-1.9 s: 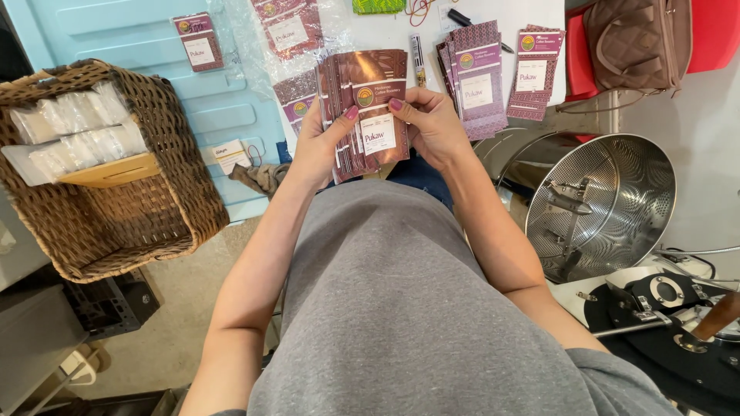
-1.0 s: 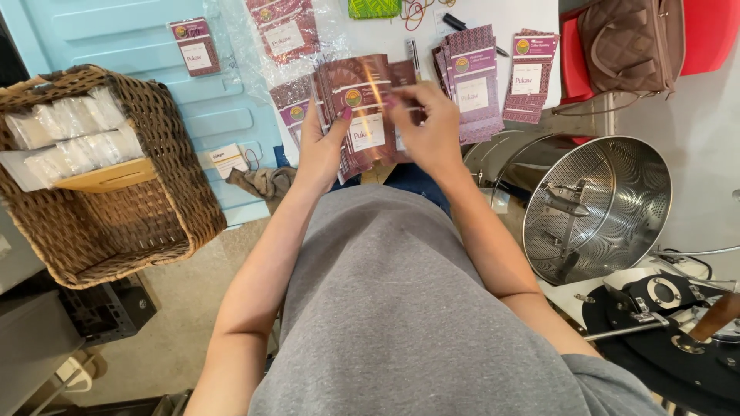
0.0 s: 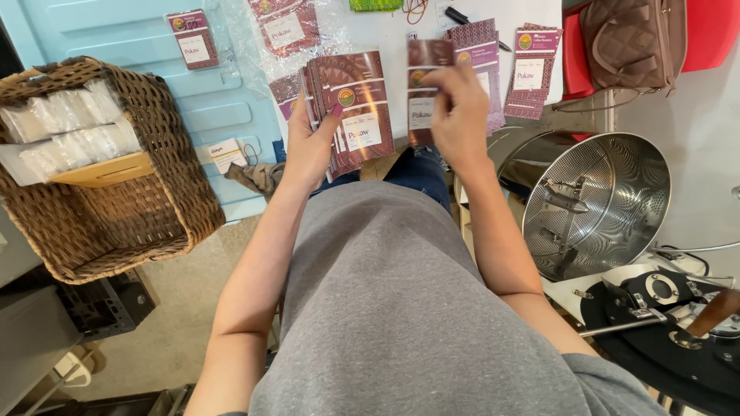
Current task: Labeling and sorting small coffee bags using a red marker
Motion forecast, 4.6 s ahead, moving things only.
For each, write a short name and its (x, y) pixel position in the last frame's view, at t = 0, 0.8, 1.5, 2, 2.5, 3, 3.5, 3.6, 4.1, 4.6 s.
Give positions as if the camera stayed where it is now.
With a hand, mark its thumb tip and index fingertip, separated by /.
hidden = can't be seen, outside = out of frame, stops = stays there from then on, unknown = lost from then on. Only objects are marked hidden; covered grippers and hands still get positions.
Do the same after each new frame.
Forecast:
stack of brown coffee bags: (350, 112) (352, 119) (337, 110) (352, 116) (321, 110) (344, 118) (335, 115) (333, 114) (351, 115) (330, 108)
stack of brown coffee bags: (429, 92) (411, 144) (414, 103) (408, 130) (423, 102) (405, 129) (403, 109) (411, 108) (408, 122) (407, 105)
left hand: (340, 104)/(336, 81) (348, 112)/(342, 86) (321, 103)/(318, 82) (340, 105)/(338, 84) (315, 107)/(305, 88) (352, 116)/(335, 90) (335, 105)/(325, 86) (330, 105)/(319, 83) (350, 108)/(335, 84) (335, 105)/(320, 81)
right hand: (445, 93)/(426, 84) (393, 105)/(397, 113) (427, 88)/(435, 88) (390, 108)/(394, 112) (432, 92)/(437, 65) (382, 111)/(391, 108) (392, 100)/(400, 103) (412, 95)/(427, 90) (382, 104)/(389, 109) (414, 93)/(423, 89)

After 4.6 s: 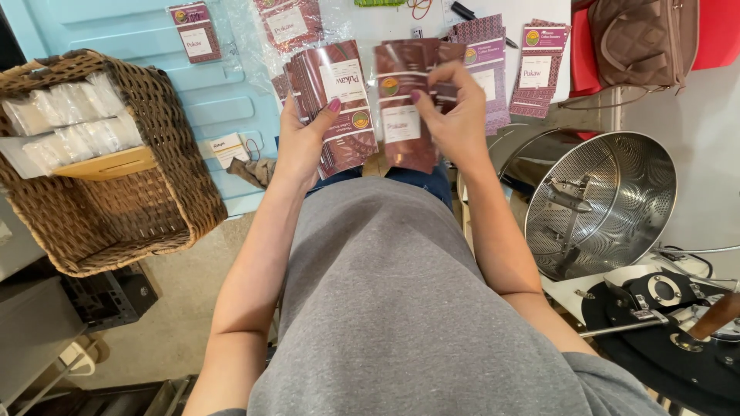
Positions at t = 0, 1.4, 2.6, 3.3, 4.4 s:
stack of brown coffee bags: (333, 106) (366, 122) (327, 116) (357, 116) (347, 116)
stack of brown coffee bags: (410, 104) (424, 137) (426, 148) (418, 133) (412, 110)
left hand: (337, 103)/(322, 79) (358, 120)/(354, 99) (355, 131)/(331, 85) (369, 100)/(362, 89) (355, 118)/(350, 99)
right hand: (418, 92)/(428, 88) (398, 112)/(405, 117) (412, 121)/(414, 126) (396, 121)/(398, 118) (390, 102)/(399, 99)

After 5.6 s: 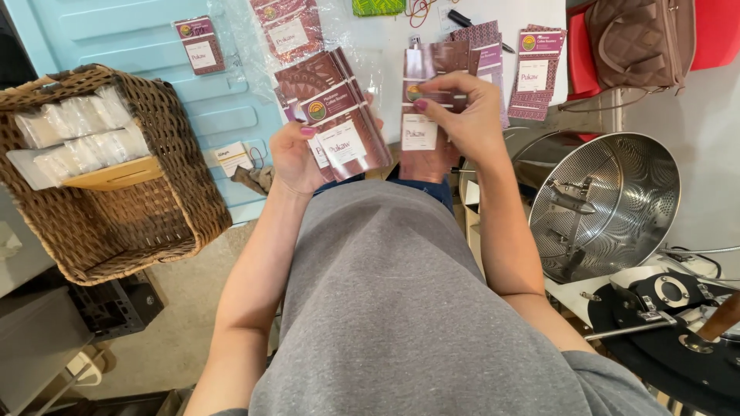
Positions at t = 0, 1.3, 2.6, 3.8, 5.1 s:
stack of brown coffee bags: (335, 116) (331, 107) (374, 130) (361, 137) (345, 125)
stack of brown coffee bags: (429, 112) (384, 131) (397, 172) (419, 135) (400, 150)
left hand: (314, 134)/(359, 94) (364, 115)/(355, 96) (352, 129)/(395, 134) (397, 172)/(388, 132) (369, 131)/(357, 117)
right hand: (417, 102)/(421, 89) (376, 123)/(367, 116) (391, 158)/(395, 150) (411, 129)/(422, 112) (384, 146)/(382, 141)

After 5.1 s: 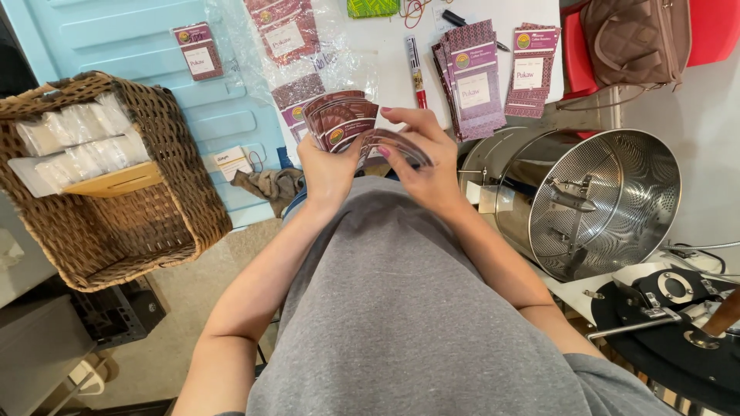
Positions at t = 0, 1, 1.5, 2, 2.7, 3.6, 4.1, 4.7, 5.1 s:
stack of brown coffee bags: (342, 125) (337, 126) (342, 127) (334, 123) (330, 121) (336, 121) (341, 140) (335, 129) (347, 135)
stack of brown coffee bags: (397, 148) (412, 143) (384, 164) (428, 129) (431, 116) (429, 126) (410, 153) (435, 138) (417, 138)
left hand: (367, 130)/(354, 116) (362, 124)/(356, 116) (388, 133)/(377, 128) (355, 123)/(349, 115) (353, 116)/(354, 104) (372, 130)/(362, 116) (388, 133)/(376, 128) (365, 129)/(355, 120) (389, 131)/(385, 125)
right hand: (380, 144)/(379, 139) (397, 148)/(421, 85) (374, 153)/(372, 151) (410, 127)/(422, 109) (414, 118)/(425, 99) (414, 119)/(423, 108) (387, 159)/(396, 123) (416, 138)/(421, 137) (396, 132)/(398, 129)

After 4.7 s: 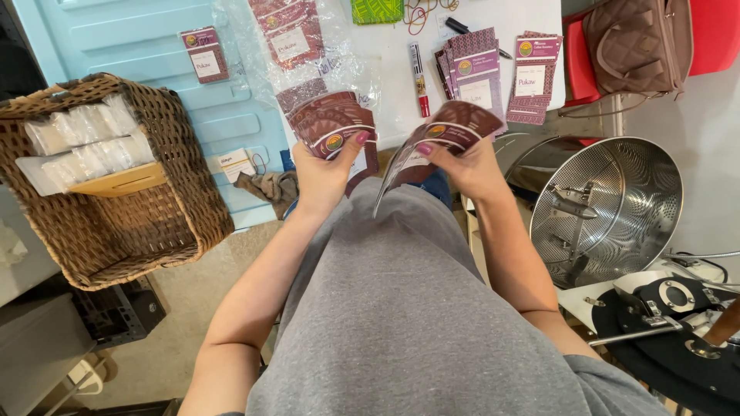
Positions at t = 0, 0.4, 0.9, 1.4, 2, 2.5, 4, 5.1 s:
stack of brown coffee bags: (437, 143) (420, 143) (432, 139) (429, 129) (413, 149) (442, 132) (442, 124) (436, 132)
left hand: (368, 133)/(358, 125) (392, 136)/(388, 130) (371, 131)/(364, 124) (388, 142)/(375, 125) (389, 131)/(380, 136) (373, 130)/(369, 122) (355, 121)/(345, 109) (373, 131)/(371, 122)
right hand: (418, 143)/(423, 142) (399, 136)/(401, 133) (412, 143)/(424, 122) (416, 122)/(429, 103) (393, 147)/(404, 130) (420, 129)/(431, 116) (426, 122)/(436, 103) (418, 129)/(425, 111)

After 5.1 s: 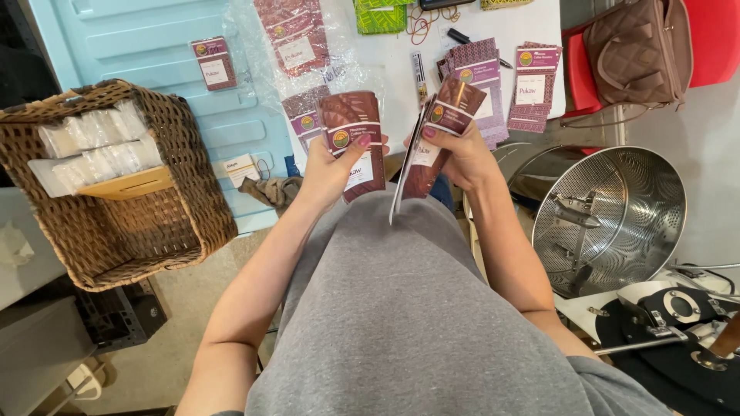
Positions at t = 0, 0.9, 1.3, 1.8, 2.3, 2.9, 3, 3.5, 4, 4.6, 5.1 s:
stack of brown coffee bags: (437, 136) (443, 141) (432, 146) (451, 134) (428, 147) (431, 138) (429, 140) (402, 146) (394, 177) (395, 176) (433, 140)
left hand: (375, 135)/(373, 127) (390, 155)/(380, 131) (381, 136)/(372, 126) (380, 138)/(374, 124) (391, 137)/(381, 130) (387, 161)/(378, 140) (384, 155)/(375, 138) (385, 148)/(372, 131) (380, 137)/(371, 127) (391, 139)/(384, 132) (366, 147)/(365, 129)
right hand: (419, 134)/(426, 116) (423, 148)/(430, 140) (416, 149)/(425, 133) (431, 134)/(441, 118) (413, 144)/(417, 142) (423, 129)/(440, 107) (417, 131)/(434, 109) (386, 143)/(394, 121) (378, 169)/(370, 163) (381, 170)/(377, 165) (422, 132)/(430, 120)

